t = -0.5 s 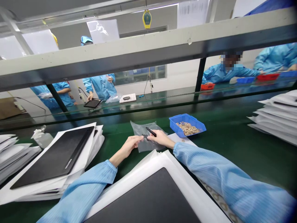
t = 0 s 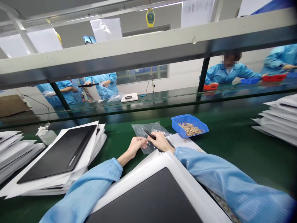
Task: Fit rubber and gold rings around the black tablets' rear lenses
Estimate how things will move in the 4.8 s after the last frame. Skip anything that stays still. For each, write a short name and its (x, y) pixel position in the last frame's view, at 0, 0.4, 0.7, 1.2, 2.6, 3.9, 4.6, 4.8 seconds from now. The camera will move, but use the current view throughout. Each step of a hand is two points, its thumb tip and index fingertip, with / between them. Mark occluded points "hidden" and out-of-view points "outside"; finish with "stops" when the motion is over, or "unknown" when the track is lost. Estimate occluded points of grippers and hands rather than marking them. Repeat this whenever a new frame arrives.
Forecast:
black tweezers: (150, 135) (150, 136) (150, 135) (153, 131) outside outside outside outside
clear plastic sheet of rubber rings: (149, 134) (150, 133) (149, 133) (148, 137) (158, 145) stops
black rubber ring: hidden hidden hidden (149, 139) outside outside outside outside
left hand: (148, 138)/(148, 141) (148, 139)/(148, 142) (148, 139)/(148, 142) (145, 139)/(144, 141) outside outside outside outside
right hand: (148, 137)/(149, 140) (148, 138)/(150, 142) (146, 139)/(150, 142) (148, 136)/(152, 141) outside outside outside outside

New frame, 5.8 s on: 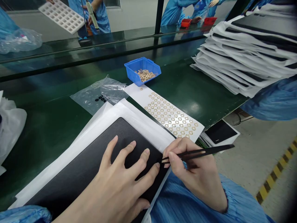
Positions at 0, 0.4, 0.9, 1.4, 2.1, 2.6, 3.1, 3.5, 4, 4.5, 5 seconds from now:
left hand: (151, 194)/(160, 169) (154, 198)/(160, 168) (149, 194)/(160, 167) (152, 195)/(160, 167) (156, 200)/(160, 166) (157, 199)/(160, 166) (156, 197)/(160, 167) (151, 193)/(159, 166) (151, 194)/(160, 167) (154, 197)/(161, 166) (157, 200)/(157, 168)
right hand: (169, 152)/(173, 162) (170, 151)/(172, 159) (168, 152)/(171, 160) (171, 153)/(173, 156) (170, 154)/(172, 156) (170, 160)/(171, 160) (174, 158)/(171, 158) (170, 154)/(171, 159) (171, 153)/(172, 159) (172, 158)/(170, 156) (173, 158)/(174, 158)

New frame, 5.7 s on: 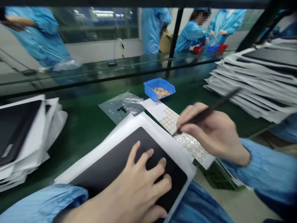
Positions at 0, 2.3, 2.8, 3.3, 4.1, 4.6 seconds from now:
black tweezers: (207, 111) hidden hidden (198, 90) (178, 100) (200, 140)
black tablet on white sleeve: (128, 177) hidden (13, 130) outside stops
gold ring: hidden hidden hidden hidden (166, 111) (182, 168)

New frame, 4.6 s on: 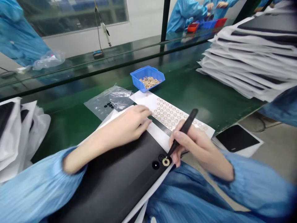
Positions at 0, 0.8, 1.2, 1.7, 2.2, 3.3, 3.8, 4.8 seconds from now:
black tweezers: (182, 133) (190, 142) (190, 142) (191, 142) (196, 145) (205, 156) (190, 136) (140, 52)
gold ring: (166, 162) (162, 159) (162, 159) (162, 159) (162, 158) (162, 158) (159, 148) hidden
left hand: (151, 119)/(154, 117) (148, 184)/(165, 165) (150, 183)/(165, 165) (150, 187)/(166, 166) (153, 184)/(166, 160) (157, 186)/(159, 158) (159, 191)/(160, 161) (154, 164)/(158, 161)
right hand: (174, 130)/(175, 138) (182, 140)/(179, 146) (181, 141)/(179, 147) (181, 142)/(179, 147) (181, 146)/(181, 149) (186, 157)/(185, 159) (175, 136)/(173, 139) (135, 60)/(137, 65)

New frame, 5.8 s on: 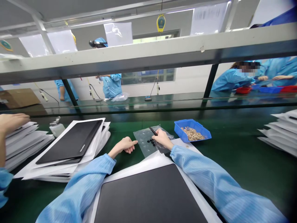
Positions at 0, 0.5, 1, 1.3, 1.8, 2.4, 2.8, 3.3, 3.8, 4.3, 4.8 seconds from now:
black tweezers: (154, 132) (154, 132) (152, 134) (152, 130) (149, 134) (148, 136) (152, 131) (153, 126) (217, 212) (216, 220) outside
black rubber ring: hidden hidden hidden hidden hidden hidden (148, 137) (148, 132) outside outside outside
left hand: (138, 142)/(135, 148) (139, 138)/(136, 145) (143, 131)/(146, 136) (146, 136)/(147, 137) (146, 135)/(147, 137) (147, 137)/(147, 138) (143, 136)/(143, 137) (133, 131)/(132, 131) (180, 210)/(181, 202) outside outside
right hand: (153, 135)/(154, 134) (152, 135)/(152, 137) (150, 135)/(152, 137) (149, 133)/(149, 134) (146, 135)/(148, 139) (145, 137)/(148, 142) (147, 135)/(148, 138) (148, 133)/(151, 135) outside outside outside

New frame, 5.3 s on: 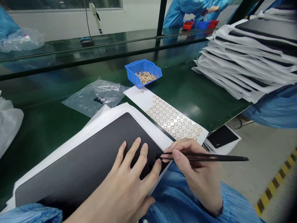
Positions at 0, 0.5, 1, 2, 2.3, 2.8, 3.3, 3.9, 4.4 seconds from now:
black tweezers: (204, 157) (201, 156) (202, 158) (197, 148) (197, 148) (198, 146) (196, 147) (119, 94) (162, 164)
left hand: (151, 191)/(161, 162) (156, 192)/(158, 164) (157, 191)/(157, 163) (157, 191)/(157, 161) (157, 191)/(158, 161) (157, 193)/(153, 159) (159, 193)/(153, 155) (159, 199)/(155, 153) (159, 196)/(154, 152)
right hand: (172, 148)/(172, 155) (168, 150)/(171, 158) (168, 152)/(171, 160) (167, 153)/(170, 152) (168, 153)/(170, 151) (173, 151)/(175, 152) (180, 152)/(179, 156) (109, 110)/(124, 121) (169, 159)/(164, 166)

